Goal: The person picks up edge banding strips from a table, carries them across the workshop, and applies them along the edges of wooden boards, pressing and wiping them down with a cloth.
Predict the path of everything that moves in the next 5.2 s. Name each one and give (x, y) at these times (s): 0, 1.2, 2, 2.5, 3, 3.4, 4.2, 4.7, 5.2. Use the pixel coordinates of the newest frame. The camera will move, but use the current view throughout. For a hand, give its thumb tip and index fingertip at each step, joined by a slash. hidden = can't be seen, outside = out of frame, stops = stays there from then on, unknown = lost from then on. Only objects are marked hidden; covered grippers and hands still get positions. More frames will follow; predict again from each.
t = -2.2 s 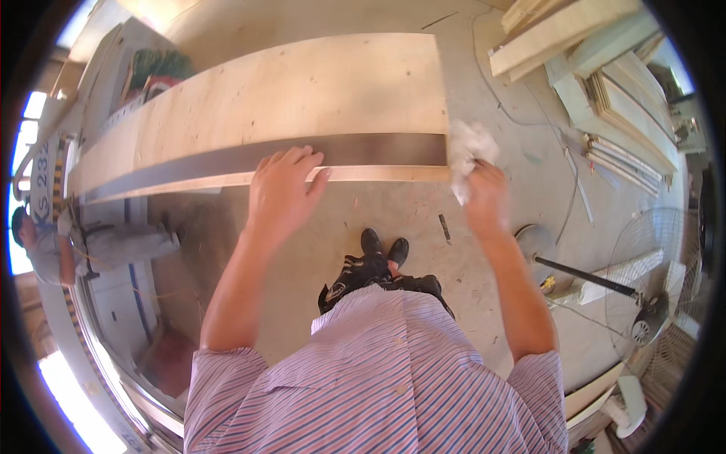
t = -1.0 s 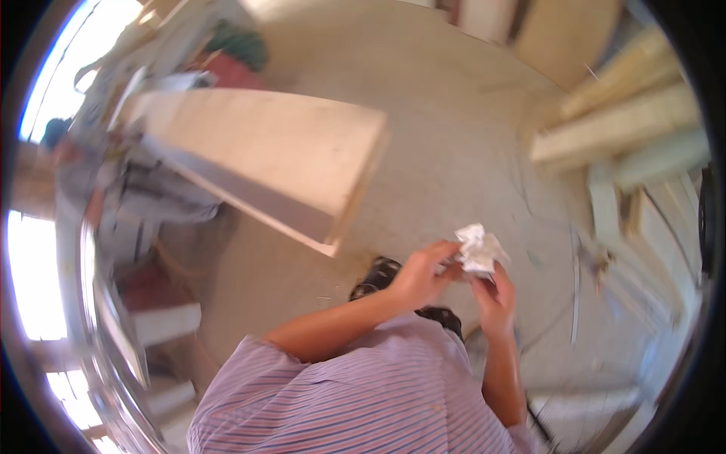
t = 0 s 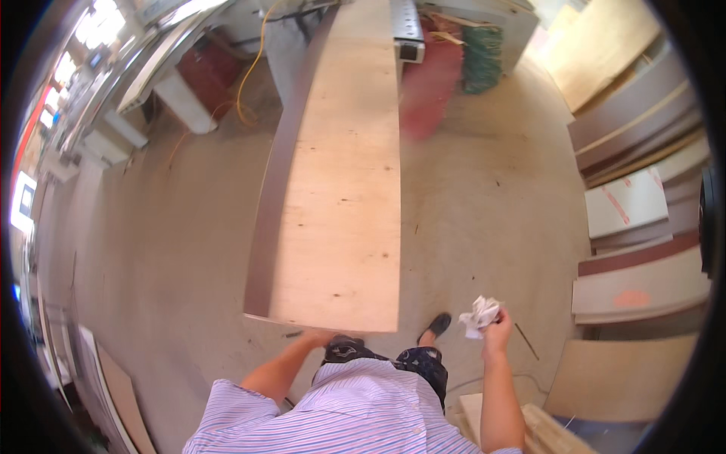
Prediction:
white cloth: (481, 316) (402, 26) hidden hidden hidden hidden hidden hidden hidden
left hand: (338, 330)/(337, 322) (476, 319)/(475, 323) (510, 356)/(508, 353) (480, 425)/(482, 422) outside outside unknown
right hand: (478, 317)/(486, 303) (399, 35)/(394, 30) (408, 113)/(404, 111) (351, 375)/(351, 373) outside outside outside unknown

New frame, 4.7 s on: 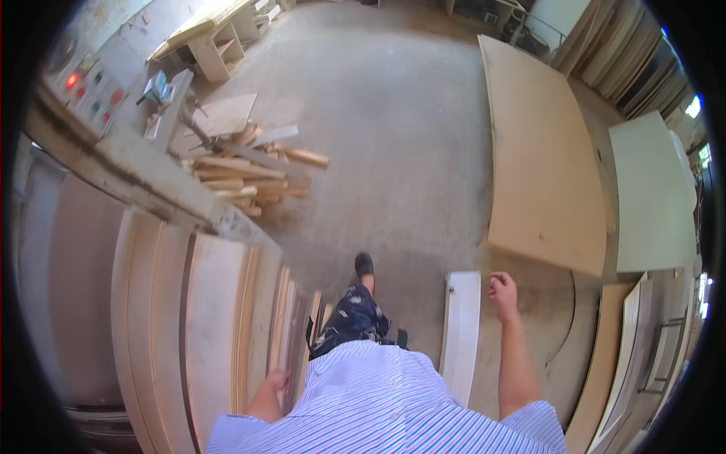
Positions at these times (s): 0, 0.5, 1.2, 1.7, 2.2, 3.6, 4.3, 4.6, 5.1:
left hand: (287, 366)/(287, 375) (335, 79)/(335, 83) (327, 63)/(329, 68) outside outside outside outside outside outside
right hand: (492, 280)/(489, 277) (454, 198)/(455, 201) (421, 16)/(420, 17) (409, 24)/(409, 25) outside outside outside outside outside

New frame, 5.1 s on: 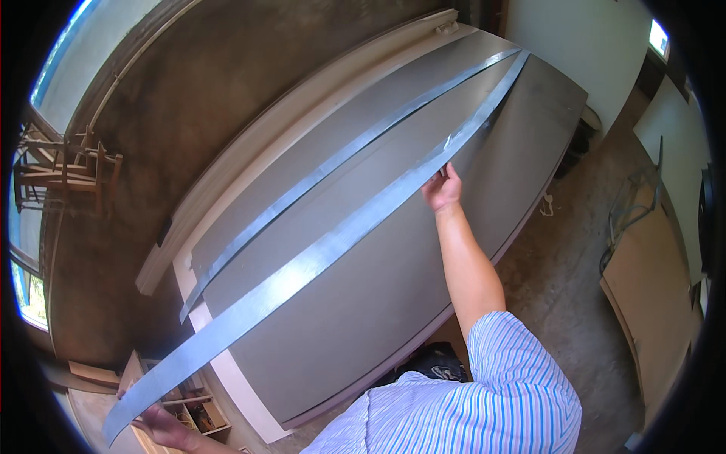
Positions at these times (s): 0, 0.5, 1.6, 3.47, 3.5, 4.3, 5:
long glossy edge banding strip: (361, 222) (384, 254) (313, 298) hidden hidden hidden hidden
left hand: (129, 415)/(119, 393) (133, 435)/(130, 420) (186, 382)/(189, 370) unknown
right hand: (450, 160)/(438, 154) (476, 166)/(459, 161) (624, 127)/(592, 103) unknown

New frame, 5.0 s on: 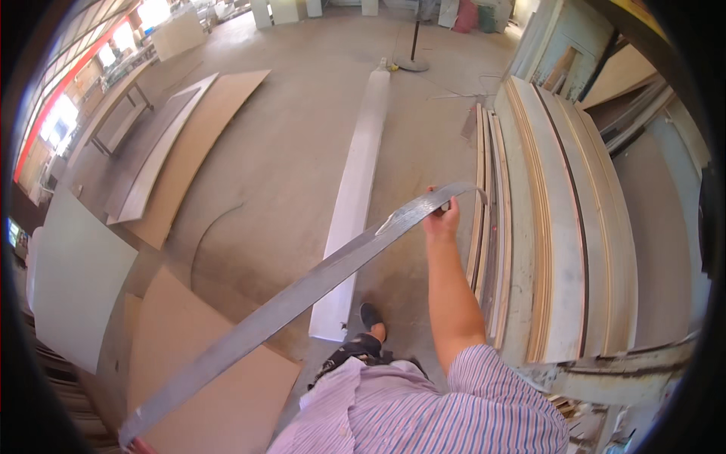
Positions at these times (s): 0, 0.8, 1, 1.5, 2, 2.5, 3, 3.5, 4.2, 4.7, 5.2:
long glossy edge banding strip: (323, 278) (324, 80) (318, 66) (304, 35) (301, 24) (296, 12) (303, 4) outside outside outside outside
left hand: (127, 428)/(118, 426) (118, 143)/(122, 143) (141, 111)/(145, 110) (192, 48)/(196, 48) (228, 19)/(230, 19) (255, 5)/(258, 6) outside outside outside outside outside
right hand: (453, 193)/(439, 186) (452, 93)/(447, 94) (442, 80)/(437, 82) (412, 54)/(409, 56) (388, 50)/(389, 54) (354, 31)/(358, 36) (336, 31)/(340, 35) (329, 24)/(332, 27) (337, 25)/(340, 28) (348, 15)/(351, 17) (362, 6)/(364, 8)

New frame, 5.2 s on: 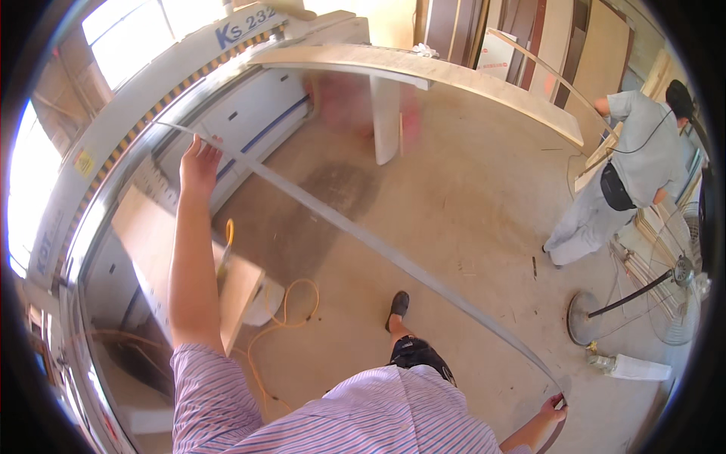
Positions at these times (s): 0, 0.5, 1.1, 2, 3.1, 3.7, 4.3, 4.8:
long glossy edge banding strip: (386, 250) (372, 132) (327, 71) (323, 68) (305, 77) (321, 75) (353, 77) (356, 74)
left hand: (197, 133)/(206, 129) (225, 72)/(231, 73) (255, 57)/(255, 61) (271, 56)/(266, 60) (266, 63)/(263, 65) (267, 70)/(265, 72) stops
right hand: (569, 403)/(567, 397) (566, 286)/(562, 281) (535, 158)/(534, 163) (485, 100)/(486, 107) (448, 68)/(455, 76) (456, 91)/(466, 98) (425, 64)/(431, 70) (430, 65)/(434, 72)

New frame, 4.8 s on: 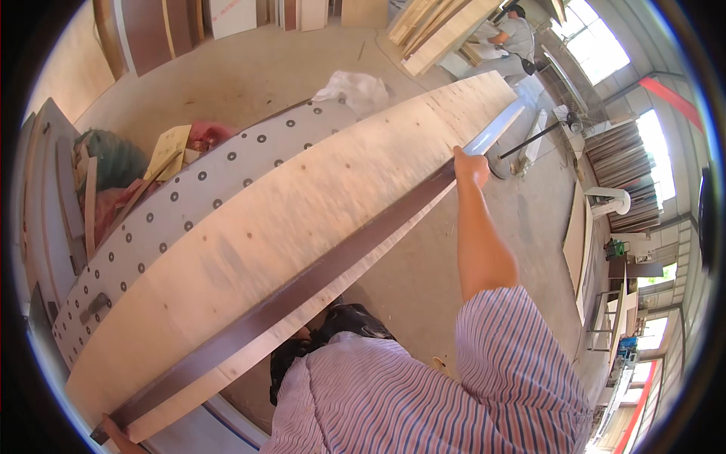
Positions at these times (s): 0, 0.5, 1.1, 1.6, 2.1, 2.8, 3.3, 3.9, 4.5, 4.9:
white cloth: (355, 91) (355, 91) (355, 91) (355, 91) (355, 91) (355, 91) (355, 91) (355, 91) (422, 82) (444, 166)
long glossy edge banding strip: (329, 268) (332, 283) (334, 296) (253, 324) (244, 312) (242, 311) (267, 306) (326, 300) (348, 280) (356, 220)
left hand: (105, 407)/(111, 407) (107, 409)/(114, 409) (115, 411)/(122, 417) (123, 426)/(125, 435) (123, 422)/(125, 429) (124, 427)/(127, 437) (119, 413)/(120, 425) (126, 450)/(130, 444) (209, 401)/(200, 387) (365, 298)/(348, 277)
right hand: (458, 146)/(471, 157) (452, 155)/(468, 162) (462, 159)/(473, 168) (433, 157)/(435, 168) (408, 151)/(413, 158) (416, 155)/(424, 158) (460, 151)/(467, 157) (448, 150)/(464, 148) (408, 59)/(412, 46) (444, 169)/(444, 160)

